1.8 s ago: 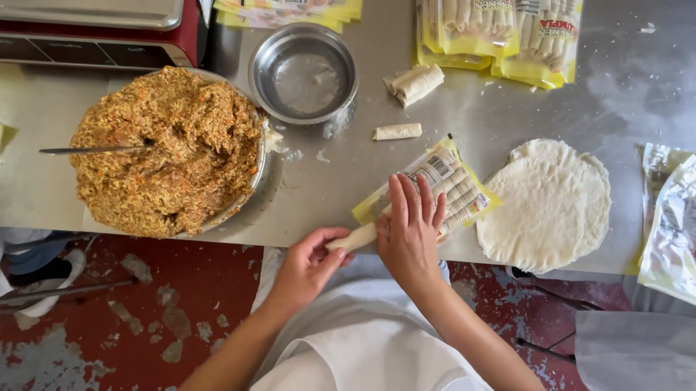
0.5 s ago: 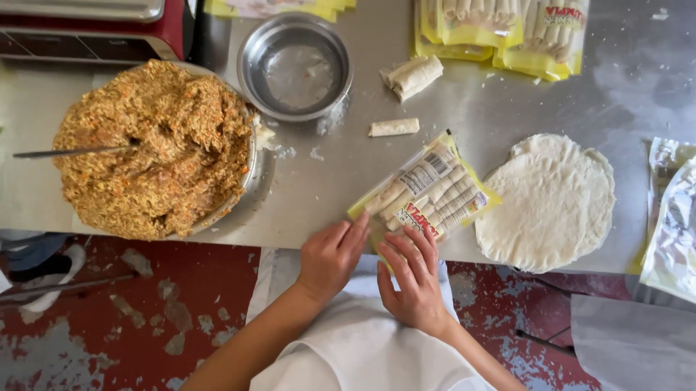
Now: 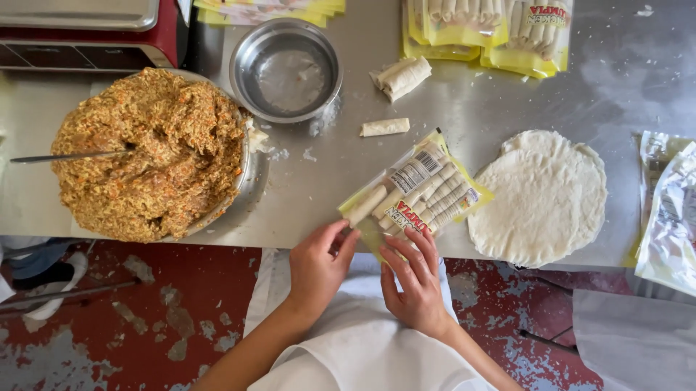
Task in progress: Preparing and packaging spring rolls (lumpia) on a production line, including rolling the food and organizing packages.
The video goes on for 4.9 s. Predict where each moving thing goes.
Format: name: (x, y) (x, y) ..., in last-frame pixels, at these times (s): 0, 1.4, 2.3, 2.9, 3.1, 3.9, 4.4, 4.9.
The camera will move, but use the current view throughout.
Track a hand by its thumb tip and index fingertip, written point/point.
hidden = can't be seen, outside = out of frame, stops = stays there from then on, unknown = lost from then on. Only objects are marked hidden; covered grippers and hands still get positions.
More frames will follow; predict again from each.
yellow lumpia package: (416, 195) (415, 188) (123, 79) outside outside outside outside outside
spring roll: (367, 205) (381, 187) hidden hidden hidden hidden hidden hidden
left hand: (355, 228)/(349, 223) (364, 241)/(376, 218) outside/(48, 76) outside outside outside outside outside
right hand: (387, 258)/(380, 248) (387, 262)/(385, 218) (402, 221)/(409, 200) (397, 211)/(402, 196) (397, 211)/(400, 196) (400, 211)/(398, 202) (402, 216)/(400, 206) (403, 216)/(401, 205)

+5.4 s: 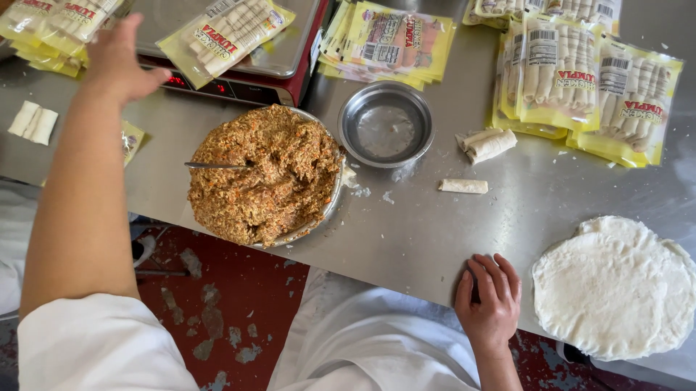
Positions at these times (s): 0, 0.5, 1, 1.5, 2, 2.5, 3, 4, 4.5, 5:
yellow lumpia package: (227, 35) (272, 44) (529, 266) (508, 250) (502, 251) (506, 263) (506, 263) (506, 263) (506, 263) (500, 255)
spring roll: hidden hidden hidden hidden hidden (434, 273) (531, 185) (504, 166) stops
spring roll: (463, 187) (463, 187) (463, 187) (463, 187) (463, 187) (463, 187) (468, 182) (445, 210) (443, 241) (424, 275)
left hand: (174, 71)/(152, 17) (251, 8)/(250, 30) (477, 274)/(498, 274) (446, 264)/(450, 257) (443, 263)/(440, 260) (441, 280)/(445, 258) (454, 191)/(461, 176) (452, 214)/(471, 198) (432, 257)/(436, 236) (410, 291)/(423, 278)
right hand: (471, 270)/(470, 260) (477, 274)/(478, 262) (570, 322)/(600, 317) (448, 272)/(474, 237) (449, 278)/(477, 235) (433, 283)/(445, 251) (538, 190)/(558, 167) (501, 217)/(506, 171) (489, 248)/(513, 214) (446, 304)/(458, 285)

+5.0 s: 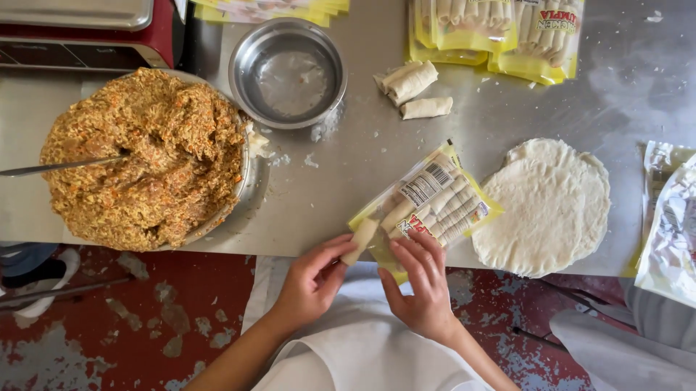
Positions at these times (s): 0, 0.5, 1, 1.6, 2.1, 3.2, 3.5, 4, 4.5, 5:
yellow lumpia package: (427, 209) (426, 205) (324, 140) outside outside outside outside outside outside outside
spring roll: (359, 241) (383, 206) hidden hidden hidden hidden hidden hidden hidden hidden
left hand: (345, 262)/(356, 246) (369, 215)/(359, 199) (343, 239)/(335, 221) (327, 233)/(320, 231) (326, 236)/(316, 234) (328, 232)/(323, 232) (342, 231)/(336, 229) (354, 224)/(349, 221) stops
right hand: (382, 269)/(390, 248) (391, 260)/(389, 243) (331, 12)/(316, 32) outside outside outside outside (550, 35)/outside (549, 38)/outside (543, 39)/outside

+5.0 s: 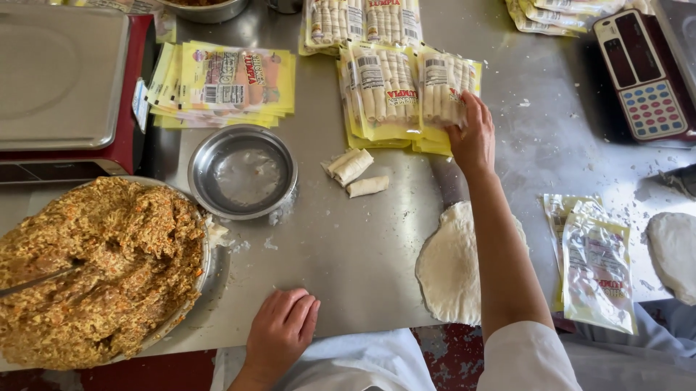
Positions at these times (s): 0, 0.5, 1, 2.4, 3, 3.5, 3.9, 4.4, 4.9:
yellow lumpia package: (449, 93) (447, 108) stops
yellow lumpia package: (386, 87) (371, 90) (121, 53) (41, 100) (401, 201) (376, 260) (383, 249) (384, 252) (381, 266)
spring roll: hidden hidden hidden hidden hidden hidden hidden (325, 309) (420, 190)
left hand: (317, 301)/(313, 300) (312, 305)/(305, 307) (293, 316)/(283, 327) (292, 315)/(282, 323) (308, 309)/(300, 307) (333, 335)/(329, 327) (334, 282)/(335, 278) (316, 314)/(320, 313) (360, 195)/(365, 187)
right hand: (452, 127)/(466, 94) (413, 105)/(398, 99) (119, 9)/outside (79, 111)/(48, 94) (446, 176)/(420, 168) (347, 317)/(347, 303) (345, 289)/(353, 248) (333, 310)/(325, 290) (409, 200)/(426, 184)

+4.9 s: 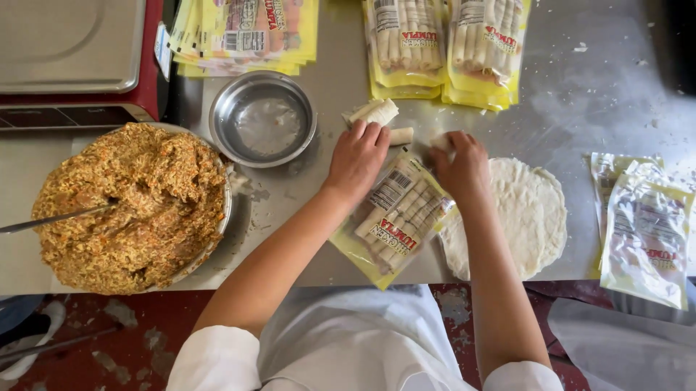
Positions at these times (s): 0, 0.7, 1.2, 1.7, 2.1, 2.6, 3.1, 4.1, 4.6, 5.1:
yellow lumpia package: (396, 219) (394, 208) (392, 212) (392, 212) (396, 207) (395, 205) (393, 209) (393, 214) (370, 237) (363, 240)
spring roll: (391, 137) (333, 280) (342, 269) (361, 261) (332, 260) (349, 230) (355, 223) (361, 217) (337, 233) (338, 231)
spring roll: (444, 142) (430, 155) stops
left hand: (377, 145)/(382, 136) (314, 291)/(322, 283) (310, 197)/(299, 180) (330, 277)/(349, 258) (326, 284)/(325, 258) (335, 233)/(329, 203) (353, 277)/(353, 242) (346, 277)/(355, 253) (318, 264)/(318, 268) (327, 274)/(334, 242)
right hand: (431, 154)/(451, 137) (358, 237)/(365, 204) (355, 272)/(351, 256) (357, 276)/(370, 233) (360, 242)/(362, 205) (362, 246)/(357, 215) (359, 255)/(349, 250) (371, 284)/(367, 267) (346, 302)/(342, 286) (394, 225)/(403, 194)

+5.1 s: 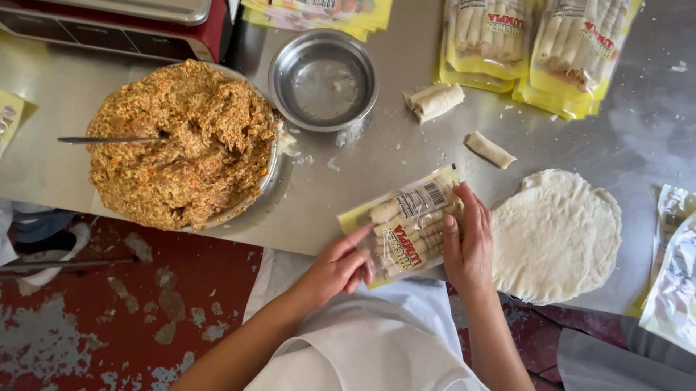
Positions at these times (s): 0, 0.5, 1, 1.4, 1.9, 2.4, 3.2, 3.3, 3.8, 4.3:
yellow lumpia package: (408, 225) (416, 219) (303, 184) outside outside outside outside outside outside outside
left hand: (365, 251)/(375, 220) (345, 252)/(359, 260) (236, 163)/(254, 181) outside outside outside outside outside outside (447, 89)/(446, 81)
right hand: (448, 216)/(463, 185) (396, 267)/(375, 261) (401, 256)/(405, 238) (401, 239)/(408, 221) (400, 240)/(405, 223) (401, 242)/(403, 225) (403, 241)/(404, 225) (404, 240)/(406, 226) (412, 244)/(414, 230) (421, 241)/(421, 223)

